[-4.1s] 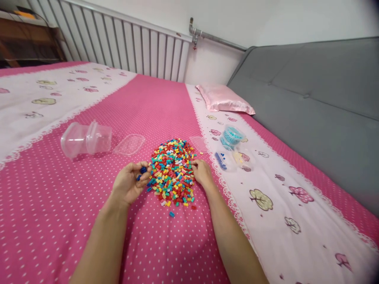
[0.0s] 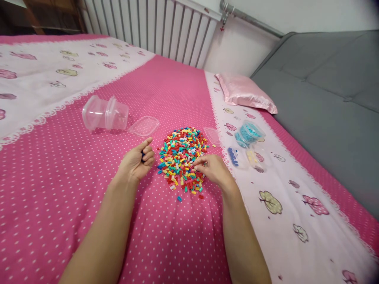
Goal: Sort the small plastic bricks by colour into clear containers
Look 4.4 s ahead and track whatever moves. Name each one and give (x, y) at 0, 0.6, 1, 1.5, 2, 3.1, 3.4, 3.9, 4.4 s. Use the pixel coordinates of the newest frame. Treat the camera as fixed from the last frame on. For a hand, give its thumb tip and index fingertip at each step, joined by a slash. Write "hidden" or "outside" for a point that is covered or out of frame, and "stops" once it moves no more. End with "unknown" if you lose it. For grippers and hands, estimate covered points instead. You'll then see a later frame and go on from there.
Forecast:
pile of multicoloured plastic bricks: (182, 158) (182, 158) (182, 158) (182, 158) (182, 158) (182, 158) (182, 158) (179, 158) (176, 154)
handful of dark blue bricks: (143, 156) (153, 157) (173, 163) (151, 160) (149, 158) (163, 160) (177, 167) (141, 153) (138, 153)
left hand: (149, 144)/(151, 140) (158, 147)/(161, 143) (173, 151)/(184, 151) (156, 147)/(154, 148) (152, 145)/(150, 147) (166, 151)/(172, 148) (178, 155)/(183, 156) (145, 144)/(143, 144) (142, 143)/(140, 144)
right hand: (196, 167)/(193, 165) (190, 170)/(191, 169) (189, 153)/(186, 150) (196, 193)/(199, 178) (191, 160)/(190, 152) (193, 162)/(192, 163) (187, 155)/(185, 151) (180, 138)/(183, 131) (184, 179)/(177, 169)

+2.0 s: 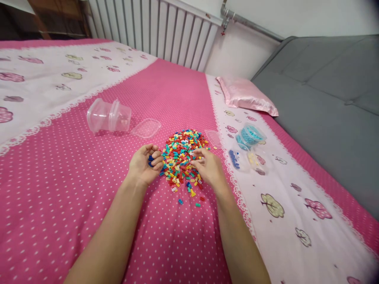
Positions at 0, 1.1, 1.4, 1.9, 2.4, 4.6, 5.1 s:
handful of dark blue bricks: (151, 160) (165, 162) (178, 169) (144, 155) stops
left hand: (155, 147)/(153, 149) (168, 153)/(174, 150) (180, 157)/(185, 158) (147, 146)/(146, 146) (144, 145)/(143, 146) (148, 147)/(145, 147) (147, 147)/(145, 147)
right hand: (192, 162)/(192, 154) (195, 164)/(193, 165) (189, 158)/(187, 153) (182, 140)/(184, 133) (186, 181)/(179, 171) unknown

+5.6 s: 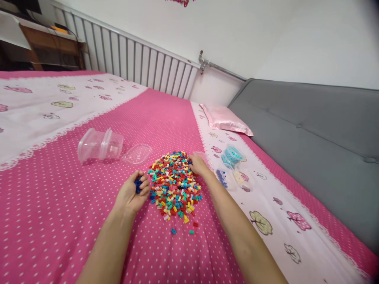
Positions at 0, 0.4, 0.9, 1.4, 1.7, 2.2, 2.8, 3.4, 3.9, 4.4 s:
handful of dark blue bricks: (138, 185) (138, 185) (138, 185) (140, 184) (156, 184) (158, 187) (140, 186) (139, 186) (140, 185) (153, 189)
left hand: (142, 174)/(140, 175) (141, 174)/(140, 175) (142, 174)/(140, 175) (145, 173)/(144, 175) (155, 176)/(159, 171) (155, 177)/(158, 174) (139, 172)/(139, 178) (139, 172)/(138, 178) (141, 174)/(141, 176) (154, 176)/(158, 176)
right hand: (190, 165)/(186, 161) (190, 165)/(187, 163) (190, 166)/(186, 163) (193, 162)/(193, 160) (198, 167)/(192, 164) (181, 172)/(176, 167) (197, 162)/(196, 164) (194, 165)/(191, 162) (185, 168)/(185, 167) (163, 174)/(158, 171)

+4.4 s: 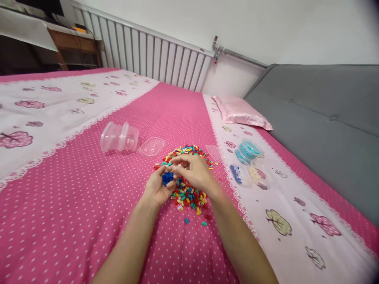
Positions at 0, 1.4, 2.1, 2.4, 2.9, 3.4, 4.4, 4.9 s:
handful of dark blue bricks: (167, 178) (147, 173) (148, 172) (147, 172) (147, 173) (146, 173) (147, 173) (155, 173)
left hand: (167, 167)/(171, 167) (143, 159)/(147, 167) (147, 161)/(148, 166) (146, 161)/(148, 166) (146, 161)/(148, 166) (146, 161)/(146, 166) (147, 161)/(147, 166) (155, 163)/(156, 166)
right hand: (176, 165)/(171, 162) (204, 173)/(199, 169) (203, 177)/(199, 171) (203, 177)/(202, 172) (208, 175)/(202, 170) (201, 176)/(199, 174) (198, 177)/(194, 175) (203, 170)/(202, 168)

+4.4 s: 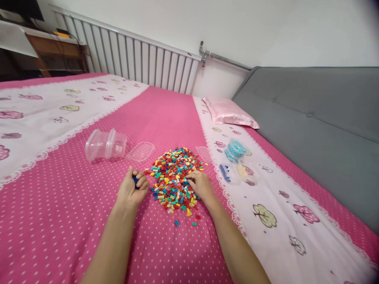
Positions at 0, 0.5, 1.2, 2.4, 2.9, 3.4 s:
handful of dark blue bricks: (135, 181) (144, 180) (161, 181) (241, 166) (234, 168) (228, 170)
left hand: (135, 168)/(134, 174) (143, 170)/(144, 173) (155, 173)/(159, 169) unknown
right hand: (188, 180)/(184, 178) (192, 173)/(191, 171) (190, 177)/(189, 173) (250, 161)/(249, 158) (220, 160)/(218, 160) (192, 210)/(189, 174)

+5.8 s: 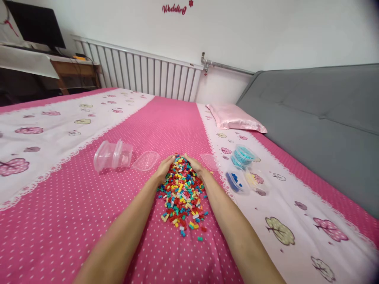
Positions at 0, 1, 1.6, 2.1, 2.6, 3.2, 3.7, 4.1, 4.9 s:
pile of multicoloured plastic bricks: (181, 189) (181, 196) (176, 197) (183, 203) stops
single blue brick: hidden hidden hidden hidden hidden hidden (177, 183) (156, 185) (156, 185)
left hand: (177, 156)/(180, 156) (148, 189)/(143, 183) (153, 188)/(151, 181) (168, 174)/(174, 172) (157, 160)/(169, 163) (146, 171)/(160, 167) (161, 174)/(176, 170) (144, 177)/(158, 172) (144, 177)/(157, 171)

